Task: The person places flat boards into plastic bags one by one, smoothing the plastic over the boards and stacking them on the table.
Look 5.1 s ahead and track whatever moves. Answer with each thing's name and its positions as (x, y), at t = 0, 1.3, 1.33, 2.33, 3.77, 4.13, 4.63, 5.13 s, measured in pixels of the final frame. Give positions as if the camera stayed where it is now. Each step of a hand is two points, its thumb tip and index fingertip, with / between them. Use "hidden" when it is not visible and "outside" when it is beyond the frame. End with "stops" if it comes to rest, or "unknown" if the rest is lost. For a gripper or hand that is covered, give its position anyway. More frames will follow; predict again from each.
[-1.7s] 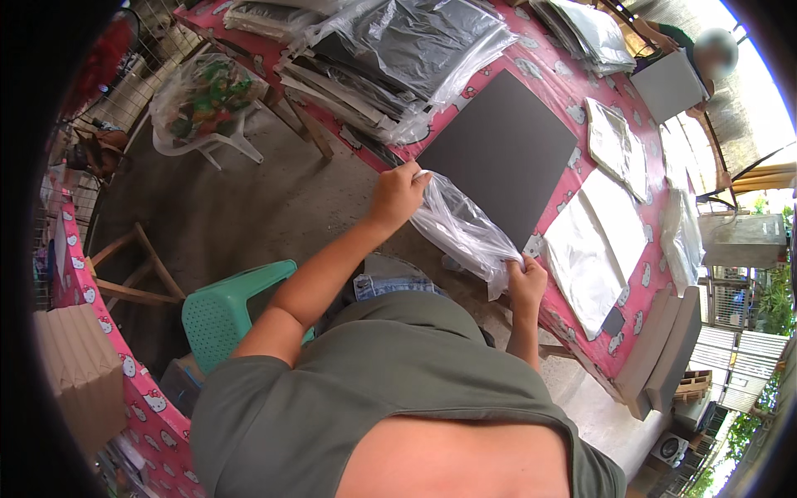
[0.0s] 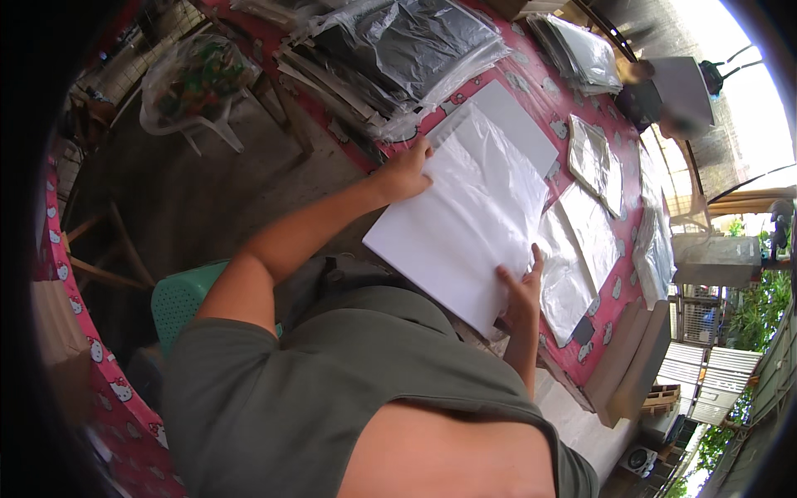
black-and-white flat board: (456, 227) (425, 38) stops
clear plastic bag: (471, 209) (427, 39) stops
clear plastic bag: (578, 259) (578, 259) (578, 259) (589, 265) (589, 272) (635, 302) (580, 288) (452, 117)
left hand: (422, 181)/(427, 155) (531, 441)/(561, 422) (527, 480)/(548, 463) (590, 379)/(631, 343) (389, 89)/(395, 108) (504, 261)/(545, 206) (448, 145)/(440, 164) (348, 50)/(349, 52)
right hand: (499, 276)/(533, 249) (438, 124)/(461, 112) (454, 139)/(473, 129) (615, 287)/(610, 288) (617, 295)/(609, 296) (530, 313)/(523, 299) (572, 304)/(569, 300) (647, 420)/(648, 423)

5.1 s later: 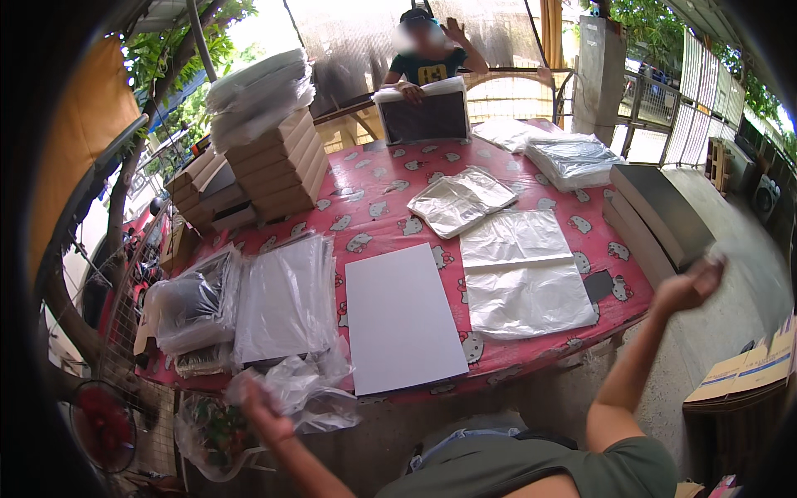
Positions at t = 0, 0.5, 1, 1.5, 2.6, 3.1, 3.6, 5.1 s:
black-and-white flat board: (402, 319) (402, 319) (402, 319) (402, 319) (402, 319) (402, 319) (402, 319) (385, 279)
clear plastic bag: (299, 388) (537, 322) (635, 256) (637, 250) (605, 284) (548, 325) (437, 374) (232, 296)
left hand: (257, 377)/(260, 375) (550, 368)/(555, 362) (532, 308)/(535, 296) (547, 327)/(550, 333) (458, 326)/(489, 313) (382, 361)/(414, 350) (359, 377)/(365, 383) (277, 296)/(282, 275)
right hand: (702, 261)/(710, 255) (574, 365)/(543, 311) (592, 318)/(596, 314) (606, 278)/(606, 277) (605, 335)/(588, 337) (568, 348)/(551, 350) (497, 361)/(496, 362) (467, 254)/(462, 241)

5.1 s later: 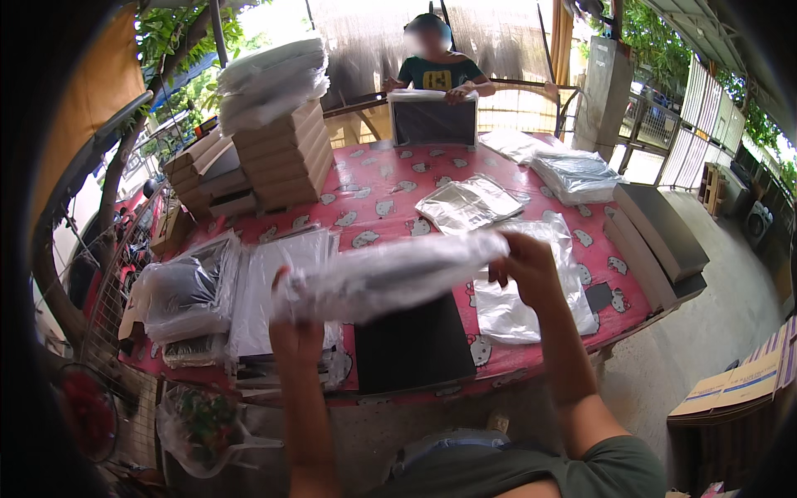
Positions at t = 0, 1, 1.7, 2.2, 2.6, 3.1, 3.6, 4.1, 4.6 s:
black-and-white flat board: (396, 279) (434, 368) (432, 364) (435, 363) (433, 361) (419, 351) (414, 345) (268, 281) (271, 288)
clear plastic bag: (392, 276) (426, 343) (430, 355) (436, 360) (435, 357) (422, 346) (417, 339) (272, 278) (274, 285)
left hand: (282, 292)/(288, 269) (374, 395)/(362, 379) (390, 434)/(370, 415) (361, 432)/(360, 421) (368, 433)/(368, 425) (350, 402)/(351, 392) (346, 386)/(342, 381) (226, 347)/(228, 355) (223, 339)/(220, 357)
right hand: (492, 256)/(484, 244) (480, 350)/(475, 349) (500, 407)/(505, 376) (522, 414)/(510, 390) (504, 438)/(502, 413) (487, 433)/(483, 412) (482, 437)/(476, 415) (485, 431)/(480, 407) (488, 429)/(481, 409)

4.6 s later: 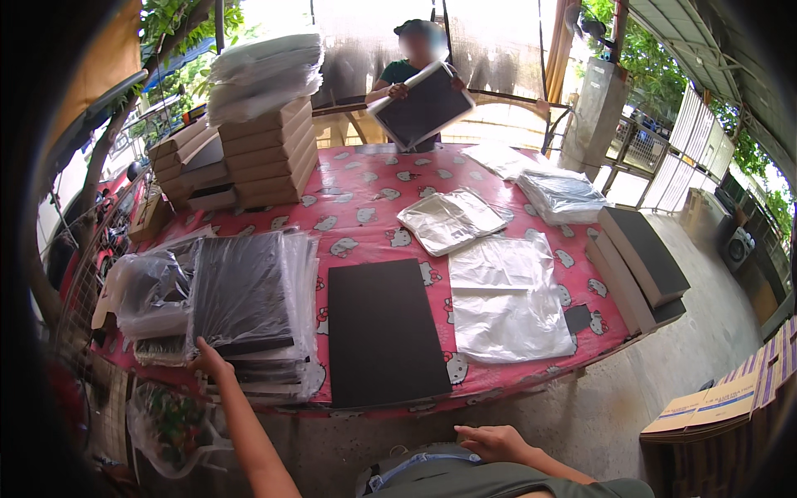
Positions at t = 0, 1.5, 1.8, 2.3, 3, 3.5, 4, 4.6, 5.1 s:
clear plastic bag: (508, 298) (508, 298) (502, 298) (454, 408) (425, 423) (401, 403) (426, 422) (399, 441) (406, 452)
left hand: (193, 341)/(189, 360) (262, 389)/(249, 386) (275, 397)/(262, 391) (442, 406)/(427, 372) (392, 420)/(393, 404) (334, 367)/(331, 356) (369, 395)/(368, 387) (276, 414)/(314, 405) (272, 429)/(291, 428)
right hand: (463, 447)/(456, 428) (522, 303)/(534, 280) (531, 294)/(537, 286) (428, 379)/(429, 369) (475, 363)/(470, 362) (484, 332)/(484, 329) (516, 315)/(508, 320) (478, 419)/(466, 418) (481, 425)/(470, 425)

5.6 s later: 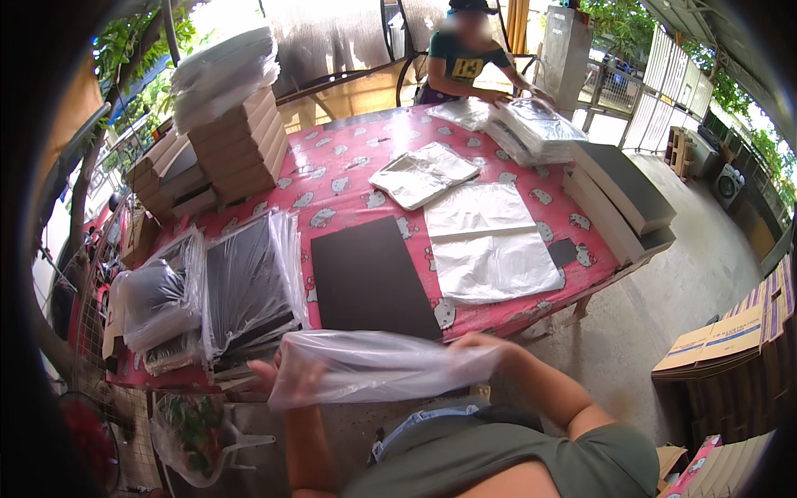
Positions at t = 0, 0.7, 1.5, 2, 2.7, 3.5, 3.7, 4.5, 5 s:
black-and-white flat board: (370, 284) (373, 290) (381, 312) (378, 319) (349, 239) (354, 362) (361, 405) (430, 451) (459, 436)
clear plastic bag: (380, 367) (398, 364) (414, 380) (404, 373) (343, 220) (340, 354) (345, 403) (417, 459) (456, 438)
left hand: (273, 359)/(307, 348) (345, 371)/(342, 376) (357, 390)/(354, 393) (329, 387)/(322, 381) (281, 265)/(280, 265) (379, 439)/(341, 427) (436, 465)/(372, 477) outside (499, 491)/(482, 490)
right hand: (455, 368)/(445, 368) (449, 338)/(449, 331) (467, 346)/(465, 343) (471, 334)/(466, 316) (409, 217)/(406, 210) (444, 334)/(428, 308) (445, 350)/(419, 327) (442, 364)/(419, 378) (442, 367)/(429, 378)

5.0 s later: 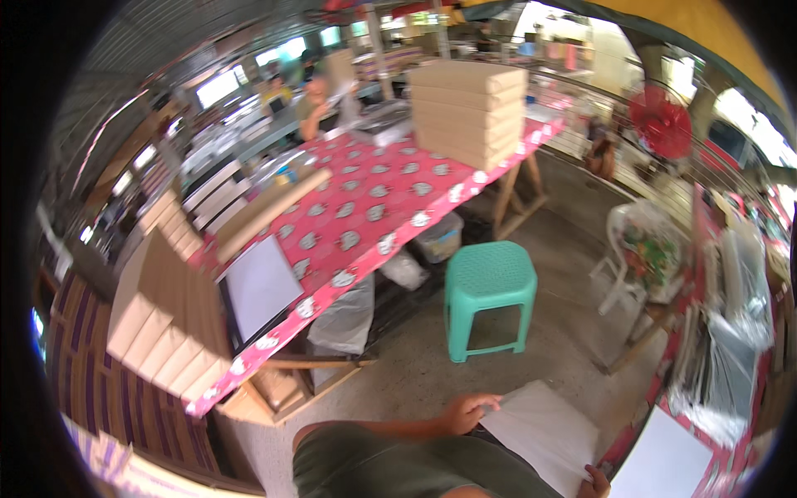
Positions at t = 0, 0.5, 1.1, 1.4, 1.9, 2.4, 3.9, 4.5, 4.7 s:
black-and-white flat board: (544, 438) (532, 446) (531, 438) (518, 420) (535, 419) (542, 414) (530, 411) (535, 371) (581, 340)
clear plastic bag: (547, 436) (535, 445) (534, 436) (523, 419) (538, 421) (544, 416) (530, 411) (536, 368) (582, 341)
left hand: (475, 408)/(493, 403) (493, 413)/(492, 411) (499, 411)/(491, 406) (504, 401)/(497, 396) (516, 394)/(512, 390) (518, 389)/(515, 385) (526, 392)/(520, 387) (524, 387)/(518, 383) (520, 379)/(515, 373)
right hand: (590, 476)/(592, 461) (575, 478)/(578, 468) (586, 469)/(584, 459) (586, 446)/(584, 443) (581, 431)/(570, 436) (593, 423)/(578, 431) (567, 444)/(567, 455) (584, 421)/(583, 402) (615, 398)/(626, 371)

